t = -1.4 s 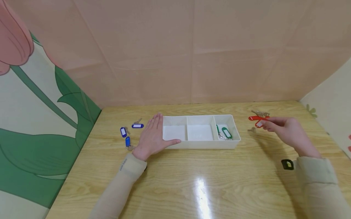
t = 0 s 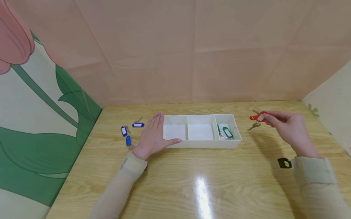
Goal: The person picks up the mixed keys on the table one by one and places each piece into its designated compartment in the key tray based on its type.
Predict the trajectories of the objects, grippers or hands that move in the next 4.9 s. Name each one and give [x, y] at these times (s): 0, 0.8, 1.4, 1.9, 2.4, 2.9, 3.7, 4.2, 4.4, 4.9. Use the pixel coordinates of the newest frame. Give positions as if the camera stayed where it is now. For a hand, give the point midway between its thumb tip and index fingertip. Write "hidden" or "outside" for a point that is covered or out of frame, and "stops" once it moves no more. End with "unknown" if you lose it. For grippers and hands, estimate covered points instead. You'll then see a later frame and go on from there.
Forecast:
key with red tag: [261, 118] [260, 117] [259, 117] [256, 116] [253, 115] [248, 114] [233, 115] [224, 118] [222, 119] [217, 121]
right hand: [270, 115] [270, 114] [268, 113] [266, 112] [263, 111] [258, 110] [243, 112] [233, 114] [230, 115] [225, 116]

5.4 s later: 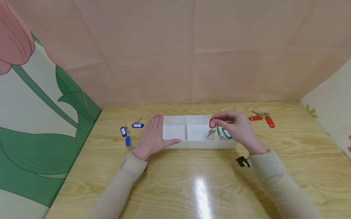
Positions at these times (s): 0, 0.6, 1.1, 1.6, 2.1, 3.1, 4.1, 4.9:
key with red tag: [212, 124] [209, 126] [209, 126] [203, 130] stops
right hand: [220, 119] [217, 122] [215, 122] [216, 117] [219, 115] [227, 114] [241, 113] [253, 114]

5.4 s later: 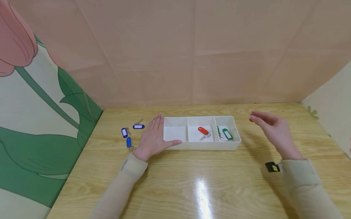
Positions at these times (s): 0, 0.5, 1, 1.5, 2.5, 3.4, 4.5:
right hand: [259, 115] [266, 115] [274, 114] [280, 112] [280, 110] [278, 115] [276, 121]

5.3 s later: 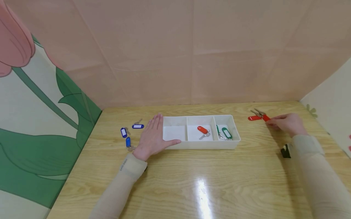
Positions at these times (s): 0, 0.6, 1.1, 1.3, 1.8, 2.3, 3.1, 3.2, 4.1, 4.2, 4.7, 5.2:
key with red tag: [265, 117] [266, 117] [268, 114] [268, 114] [270, 112] [273, 110] [273, 108] [272, 108] [265, 108] [264, 108] [261, 106] [259, 106]
right hand: [275, 121] [278, 116] [278, 112] [277, 111] [280, 109] [283, 107] [283, 104] [283, 103] [276, 104] [275, 104] [272, 103] [270, 103]

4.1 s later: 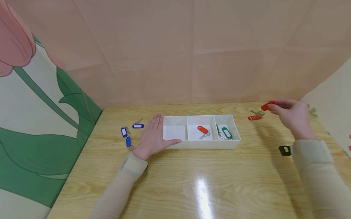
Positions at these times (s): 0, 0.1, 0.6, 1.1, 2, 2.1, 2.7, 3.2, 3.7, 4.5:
key with red tag: [265, 108] [264, 108] [261, 106] [259, 106] [254, 104] [254, 104] [249, 103] [245, 103] [241, 104] [229, 107]
right hand: [276, 104] [275, 104] [272, 103] [270, 103] [266, 101] [266, 101] [262, 100] [258, 100] [254, 100] [240, 103]

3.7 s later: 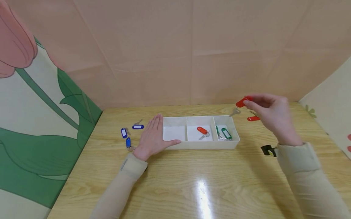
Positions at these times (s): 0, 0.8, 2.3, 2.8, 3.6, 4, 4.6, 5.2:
key with red tag: [240, 104] [228, 107] [205, 123] [199, 126] [198, 131] stops
right hand: [252, 101] [239, 104] [213, 121] [207, 123] [205, 120] [207, 119] [212, 117] [219, 116]

